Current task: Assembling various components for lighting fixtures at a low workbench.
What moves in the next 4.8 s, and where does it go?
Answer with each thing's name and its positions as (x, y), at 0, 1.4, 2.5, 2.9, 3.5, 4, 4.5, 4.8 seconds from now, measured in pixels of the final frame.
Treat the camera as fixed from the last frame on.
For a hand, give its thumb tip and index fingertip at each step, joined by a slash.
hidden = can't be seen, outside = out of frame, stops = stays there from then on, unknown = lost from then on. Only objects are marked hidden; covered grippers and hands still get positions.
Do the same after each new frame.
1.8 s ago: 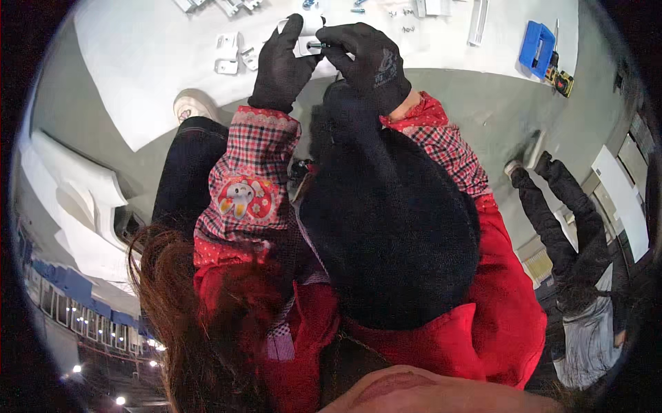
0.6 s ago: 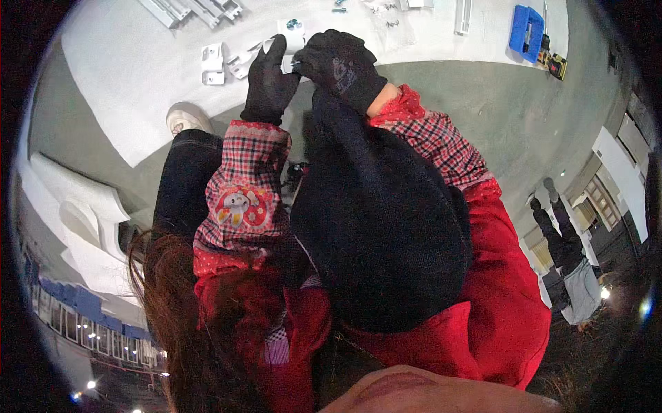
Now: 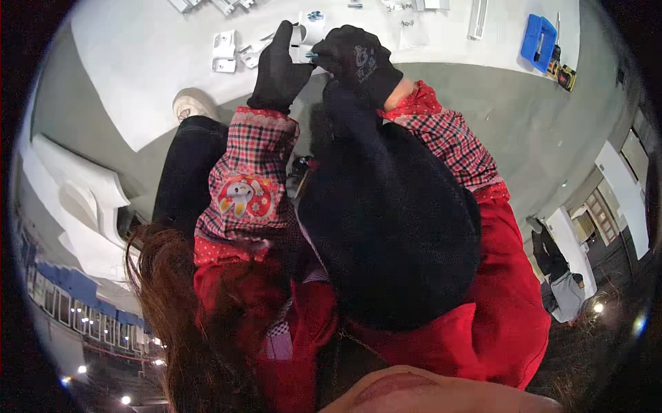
white metal clamp assembly: (305, 39) (284, 1) outside outside outside outside (328, 8) (334, 10)
silver bolt: (311, 56) hidden hidden hidden hidden outside outside outside
left hand: (321, 57)/(300, 23) outside (335, 20)/outside (338, 23)/outside (300, 36)/outside (354, 22)/outside (336, 28)/outside (347, 25)/outside
right hand: (321, 61)/(317, 54) (315, 28)/(304, 9) (335, 21)/(339, 3) (339, 22)/(336, 5) (331, 11)/outside outside outside outside

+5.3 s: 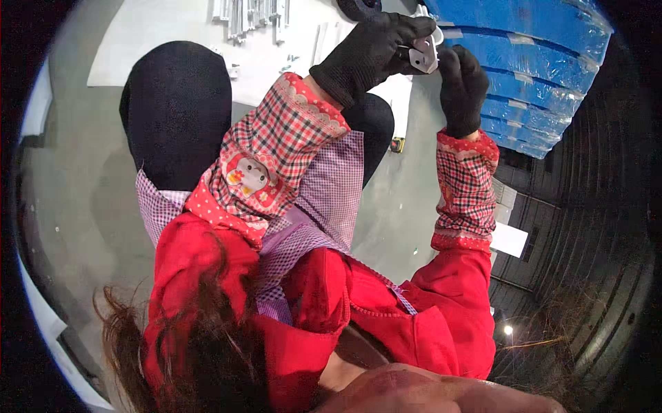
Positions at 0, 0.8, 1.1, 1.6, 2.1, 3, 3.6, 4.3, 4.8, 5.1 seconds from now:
white metal clamp assembly: (425, 49) (423, 49) (426, 48) (405, 36) (359, 91) (318, 124) (367, 129) stops
white metal clamp bracket: (235, 73) (235, 73) (235, 73) (235, 73) (235, 73) (222, 98) (239, 112) (260, 130) (291, 118) (299, 92)
white metal curved clamp half: (213, 74) (213, 74) (213, 74) (213, 74) (213, 74) (213, 74) (213, 74) (213, 74) (213, 74) (200, 87)
white metal clamp bracket: hidden hidden hidden hidden (235, 87) (230, 92) (227, 95) (277, 104) (288, 90) (288, 90)
left hand: (424, 53)/(437, 34) (418, 17)/(430, 29) (427, 55)/(436, 32) (405, 40)/(404, 20) (299, 92)/(293, 86) (191, 115)/(198, 89) (214, 112)/(203, 107) (234, 122)/(226, 122) (187, 94)/(172, 79) (175, 82)/(163, 74)
right hand: (438, 59)/(438, 56) (440, 59)/(438, 56) (442, 59)/(440, 56) (412, 56)/(418, 46) (333, 103)/(336, 108) (294, 143)/(299, 144) (290, 126)/(288, 121) (257, 124)/(259, 106) (272, 122)/(262, 124) (270, 121)/(266, 112)

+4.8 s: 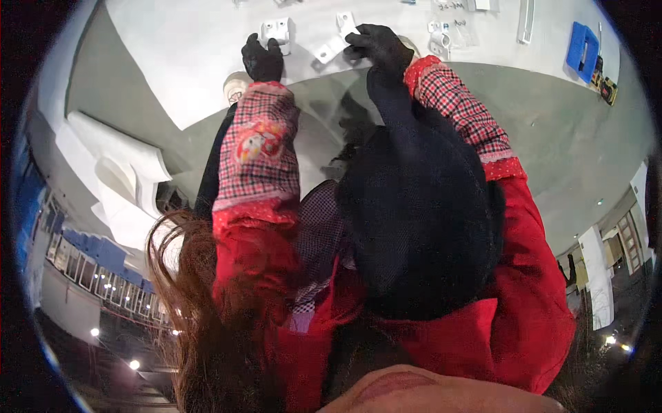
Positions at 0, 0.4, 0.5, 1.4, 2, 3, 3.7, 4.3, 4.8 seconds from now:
white metal clamp bracket: (330, 50) (331, 27) (333, 23) (343, 39) (335, 36) (353, 41) (337, 34) (337, 31) (340, 29)
white metal curved clamp half: (279, 46) (274, 40) (273, 36) (318, 37) (322, 36) (335, 36) (322, 34) stops
left hand: (273, 41)/(256, 37) (265, 32)/(252, 30) (271, 27)/(259, 28) (331, 35)/(329, 22) (346, 39)/(352, 21) (351, 43)/(355, 32) (342, 36)/(339, 29) stops
right hand: (349, 39)/(345, 40) (348, 38)/(344, 30) (348, 34)/(345, 25) (332, 20)/(337, 17) (332, 27)/(333, 17) (350, 25)/(353, 22) (394, 0)/outside (397, 0)/(400, 3) (352, 20)/(354, 17)

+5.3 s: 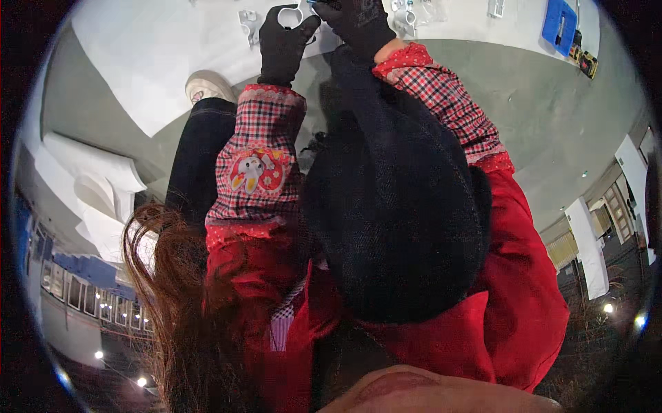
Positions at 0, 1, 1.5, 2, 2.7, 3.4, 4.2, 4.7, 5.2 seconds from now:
white metal clamp bracket: (306, 14) (308, 14) (307, 15) (308, 15) (313, 1) outside (310, 16) (313, 44) (307, 34)
white metal curved clamp half: (290, 18) (292, 18) (292, 19) (293, 19) (301, 12) (305, 8) (297, 25) (302, 53) (295, 44)
silver bolt: (313, 2) hidden hidden (318, 11) outside outside (321, 23) (319, 38) (320, 32)
left hand: (318, 18)/(302, 8) (319, 20)/(302, 8) (318, 20)/(299, 9) (319, 21)/(303, 12) (322, 11)/outside (320, 7)/outside (318, 25)/(300, 18) (322, 52)/(307, 49) (314, 46)/(300, 38)
right hand: (318, 6)/outside (320, 7)/outside (322, 11)/(329, 5) (317, 3)/(327, 1) (325, 4)/outside (325, 0)/outside (323, 19)/(325, 10) (327, 47)/(324, 39) (319, 35)/(322, 23)

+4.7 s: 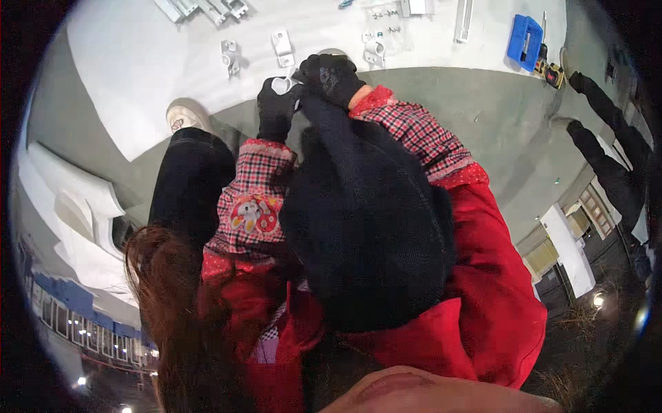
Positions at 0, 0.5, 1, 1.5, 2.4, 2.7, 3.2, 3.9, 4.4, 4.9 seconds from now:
white metal clamp bracket: (291, 77) (286, 68) (291, 63) (285, 65) (278, 57) (272, 48) (283, 24) outside outside outside
white metal curved clamp half: (280, 86) (275, 77) (279, 72) (275, 71) (261, 64) (259, 52) (277, 20) outside outside outside
silver bolt: (297, 72) (297, 66) (298, 61) (292, 60) (277, 48) (271, 37) outside outside outside outside
left hand: (299, 86)/(285, 82) (292, 80)/(279, 71) (299, 73)/(284, 66) (289, 70)/(277, 63) (279, 64)/(270, 55) (275, 54)/(272, 40) (250, 15)/(283, 1) (397, 24)/outside (416, 36)/outside outside
right hand: (304, 81)/(301, 73) (297, 69)/(300, 58) (307, 66)/(304, 58) (294, 67)/(298, 52) (341, 15)/(344, 10) (335, 11)/(340, 9) (358, 14)/(359, 5) (406, 37)/(405, 9) (424, 45)/(419, 24) (390, 53)/(394, 27)

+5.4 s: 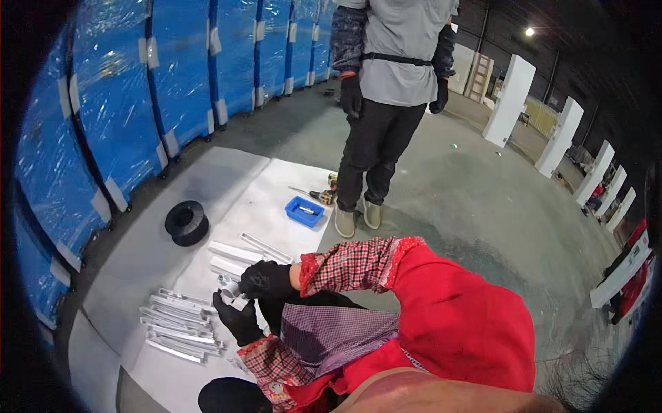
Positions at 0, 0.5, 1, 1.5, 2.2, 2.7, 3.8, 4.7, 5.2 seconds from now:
white metal clamp bracket: (234, 291) (238, 298) (239, 288) (238, 288) (234, 294) (225, 308) (203, 322) (224, 306) (232, 304)
white metal curved clamp half: (229, 289) (232, 293) (232, 286) (231, 288) (228, 293) (220, 308) hidden (218, 303) (225, 302)
silver bolt: (218, 288) (224, 282) (226, 271) (223, 271) (219, 276) (215, 290) (191, 306) (210, 286) (218, 287)
left hand: (253, 296)/(219, 289) (249, 297)/(224, 291) (261, 287)/(221, 282) (252, 285)/(218, 283) (245, 290)/(216, 288) (241, 306)/(210, 305) (226, 326)/(189, 322) (234, 304)/(206, 297) (248, 302)/(212, 298)
right hand: (253, 297)/(252, 290) (255, 303)/(253, 295) (263, 289)/(252, 285) (258, 291)/(249, 283) (257, 296)/(245, 290) (247, 313)/(241, 308) (231, 311)/(229, 308) (243, 307)/(237, 305) (244, 305)/(241, 302)

